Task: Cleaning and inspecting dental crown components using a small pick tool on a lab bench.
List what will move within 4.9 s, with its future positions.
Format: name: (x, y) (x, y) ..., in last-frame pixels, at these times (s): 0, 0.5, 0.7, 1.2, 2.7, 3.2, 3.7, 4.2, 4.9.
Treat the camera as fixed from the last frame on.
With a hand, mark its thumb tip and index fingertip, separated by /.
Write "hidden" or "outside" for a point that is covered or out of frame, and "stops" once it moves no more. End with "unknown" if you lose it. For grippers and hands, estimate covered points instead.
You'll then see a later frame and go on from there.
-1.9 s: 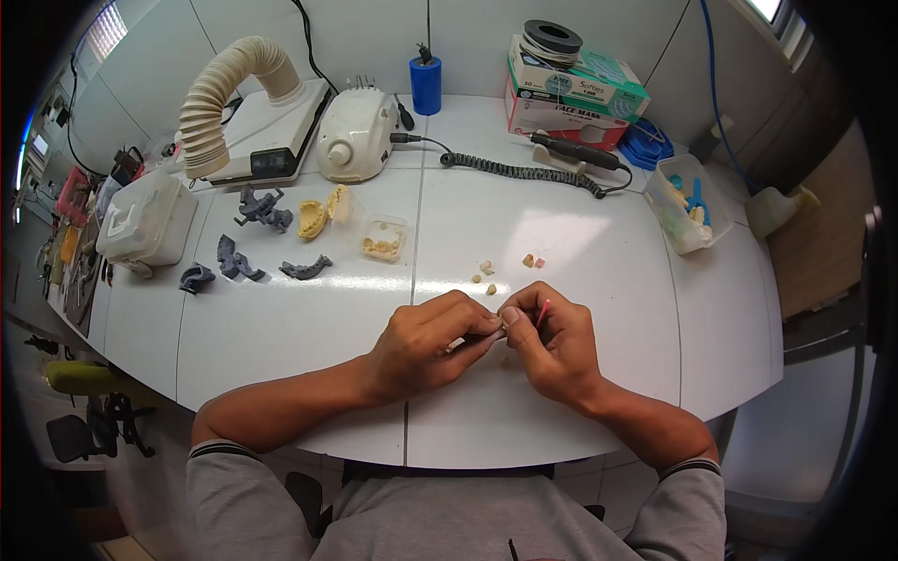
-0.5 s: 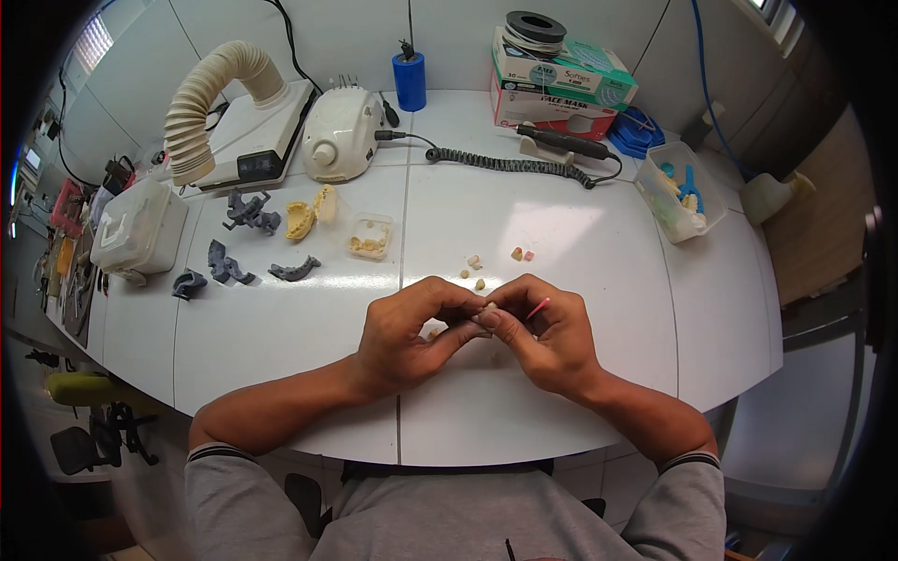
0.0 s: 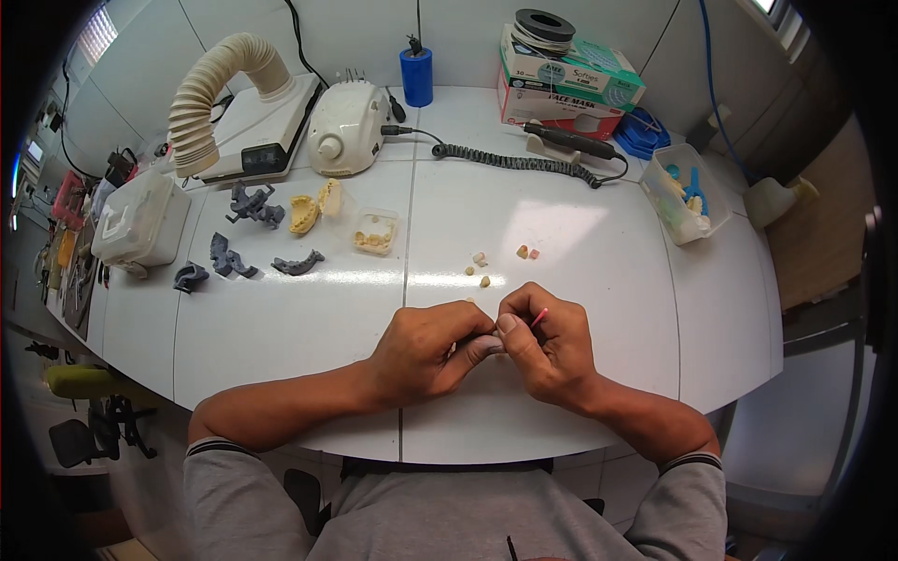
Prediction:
pink pick tool: (539, 318) (551, 309) (550, 306) (541, 349) (566, 321) (549, 322) (544, 323) (538, 323) hidden
small ivory dental crown: (498, 334) (491, 308) (489, 313) hidden (503, 326) (506, 340) (494, 329) (481, 319) (499, 313)
left hand: (496, 348)/(486, 336) (482, 320)/(478, 304) (485, 324)/(482, 307) (482, 317)/(467, 336) (502, 348)/(480, 334) (507, 352)/(489, 340) (481, 298)/(473, 329) (474, 299)/(469, 326) (497, 323)/(484, 320)
right hand: (503, 317)/(505, 329) (501, 311)/(491, 298) (500, 316)/(498, 310) (482, 341)/(487, 328) (514, 319)/(508, 314) (508, 313)/(508, 322) (494, 325)/(495, 318) (488, 327)/(488, 314) (510, 309)/(512, 313)

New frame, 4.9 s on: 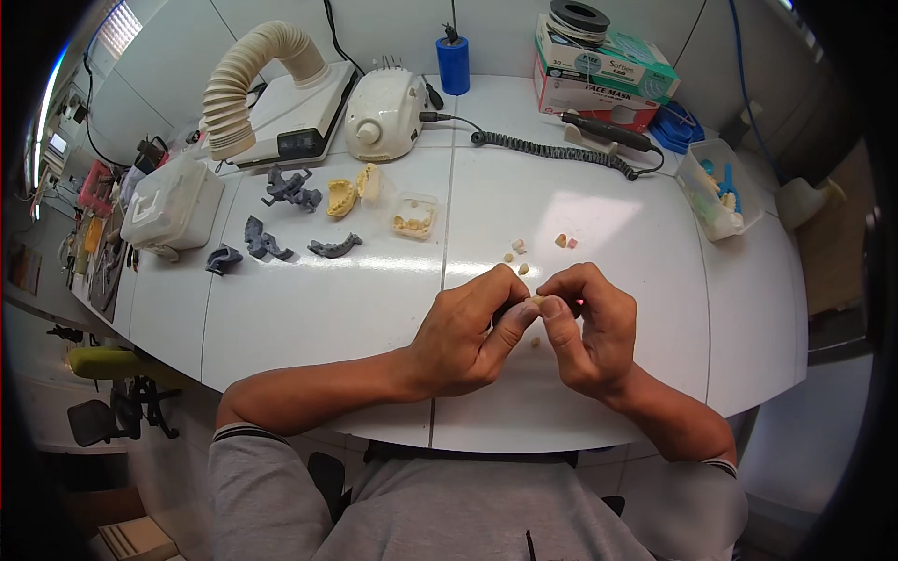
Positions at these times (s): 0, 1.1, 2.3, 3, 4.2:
pink pick tool: hidden (578, 335) (580, 344) (577, 353) (587, 298)
small ivory dental crown: (536, 300) (536, 320) (529, 319) (528, 316) (490, 333)
left hand: (535, 309)/(521, 307) (530, 332)/(521, 323) (520, 321)/(512, 318) (516, 324)/(520, 310) (393, 206)/(403, 208)
right hand: (548, 297)/(549, 300) (535, 314)/(545, 325) (525, 329)/(532, 308) (525, 326)/(539, 318) (555, 279)/(566, 281)

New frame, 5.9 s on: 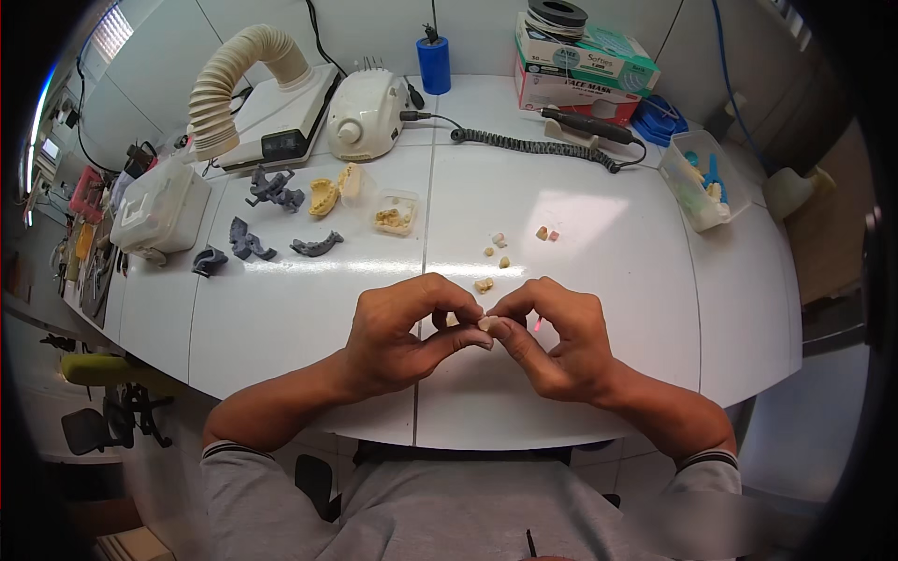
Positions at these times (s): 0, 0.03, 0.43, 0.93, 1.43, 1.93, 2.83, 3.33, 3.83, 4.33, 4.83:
pink pick tool: (539, 324) (541, 323) (542, 330) (549, 350) (544, 325) (531, 349) (544, 356) (546, 361) (553, 350) (586, 270) (571, 276)
small ivory dental crown: (487, 323) (488, 322) (490, 328) (502, 340) (497, 333) (496, 334) (493, 334) (493, 333) (487, 329) (473, 274) (474, 295)
left hand: (484, 339)/(476, 312) (484, 340)/(477, 312) (479, 334)/(481, 319) (492, 354)/(492, 341) (491, 340)/(484, 334) (490, 350)/(478, 344) (484, 337)/(475, 333) (480, 340)/(471, 303) (483, 342)/(474, 307) (469, 287)/(469, 269) (462, 306)/(466, 287)
right hand: (495, 329)/(497, 319) (496, 329)/(498, 317) (497, 336)/(501, 329) (516, 331)/(518, 333) (505, 338)/(514, 324) (498, 336)/(517, 338) (481, 352)/(491, 318) (494, 340)/(486, 312) (496, 336)/(496, 302) (562, 262)/(539, 246) (539, 280)/(528, 284)

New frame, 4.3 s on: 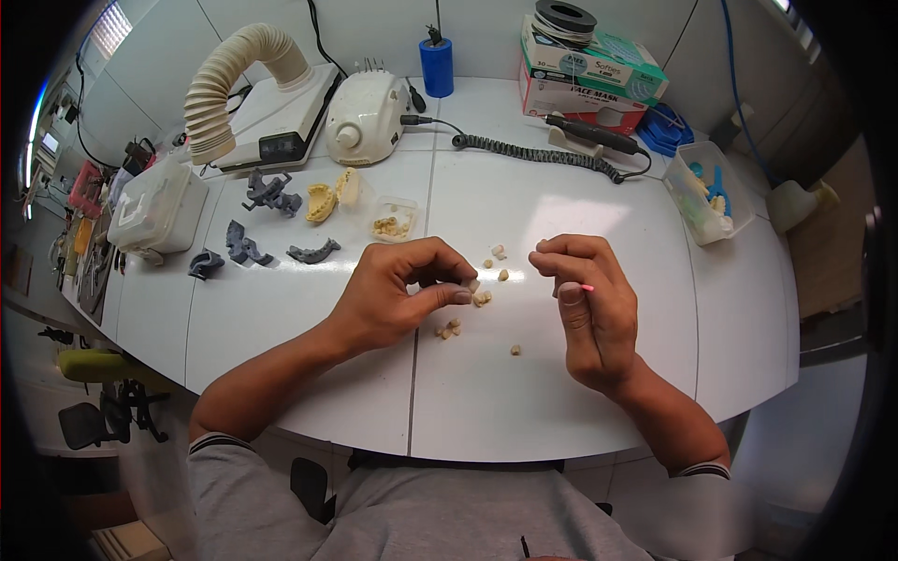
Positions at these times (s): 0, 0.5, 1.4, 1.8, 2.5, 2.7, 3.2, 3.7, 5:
pink pick tool: (585, 288) (570, 291) (530, 317) (530, 312) (531, 313) (530, 317) (524, 325) (525, 319) (527, 333)
small ivory dental crown: (471, 286) (471, 306) (475, 314) (476, 316) (478, 320) (477, 321) (479, 323) stops
left hand: (467, 299)/(467, 281) (459, 316)/(464, 298) (464, 329)/(468, 305) unknown
right hand: (561, 278)/(539, 261) (538, 294)/(527, 298) (514, 323)/(507, 308) (509, 318)/(505, 308) (509, 321)/(504, 309) (509, 323)/(502, 309) (503, 330)/(496, 309) stops

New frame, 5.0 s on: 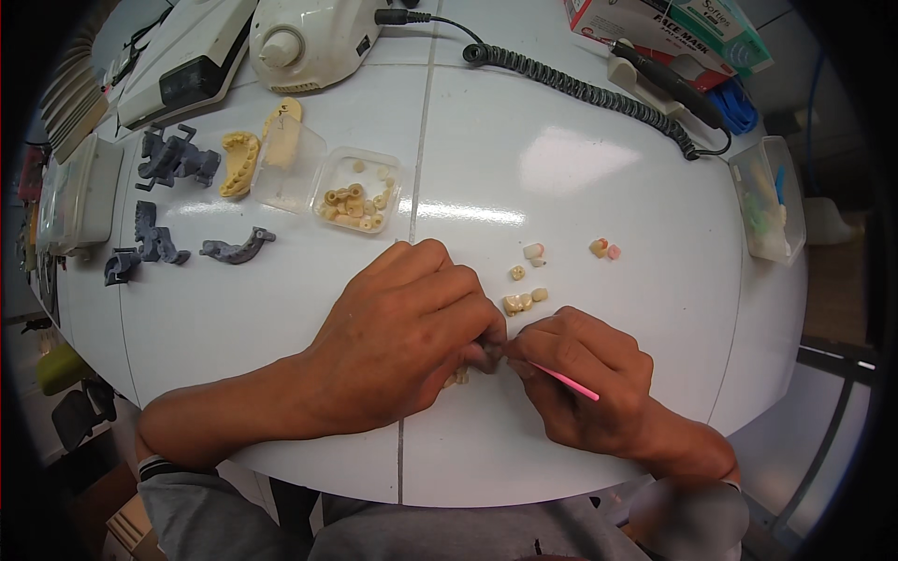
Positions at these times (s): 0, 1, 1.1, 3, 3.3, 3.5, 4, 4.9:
pink pick tool: (560, 377) (563, 367) (560, 372) (559, 393) (564, 383) (565, 378) (565, 369) (564, 349)

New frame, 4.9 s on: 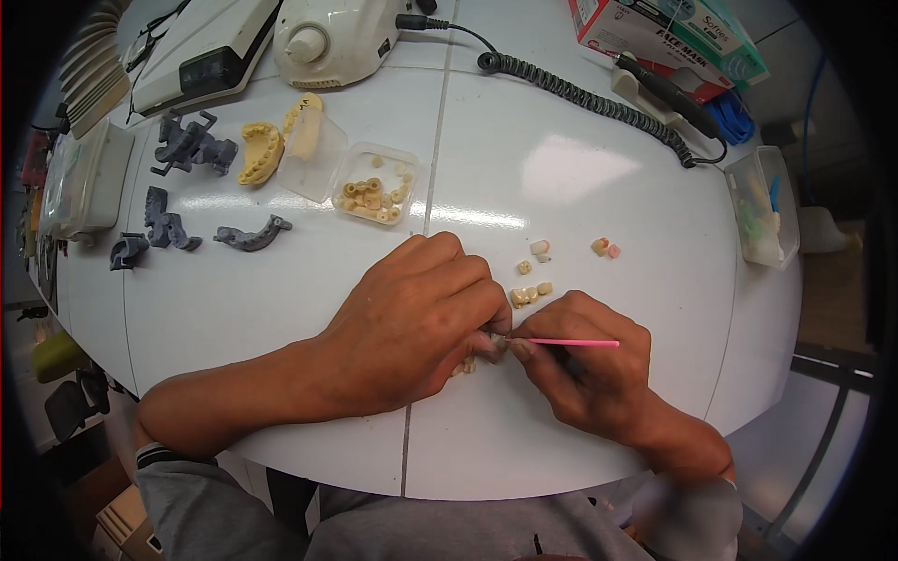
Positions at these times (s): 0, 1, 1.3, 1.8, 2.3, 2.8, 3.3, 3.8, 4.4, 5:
pink pick tool: (567, 342) (570, 327) (568, 332) (606, 323) (611, 314) (601, 301) (593, 304) (593, 306) (588, 328) (565, 360)
small ivory dental crown: (500, 341) (499, 340) (499, 340) (496, 339) (490, 335) (489, 336) (489, 326) stops
right hand: (520, 342)/(527, 336) (522, 332)/(528, 331) (520, 336)/(525, 335) (560, 330)/(555, 324) (573, 329)/(565, 320) (562, 318)/(561, 309) (558, 325)/(554, 319) (562, 323)/(561, 316) (555, 338)/(560, 323) (535, 356)/(554, 351)

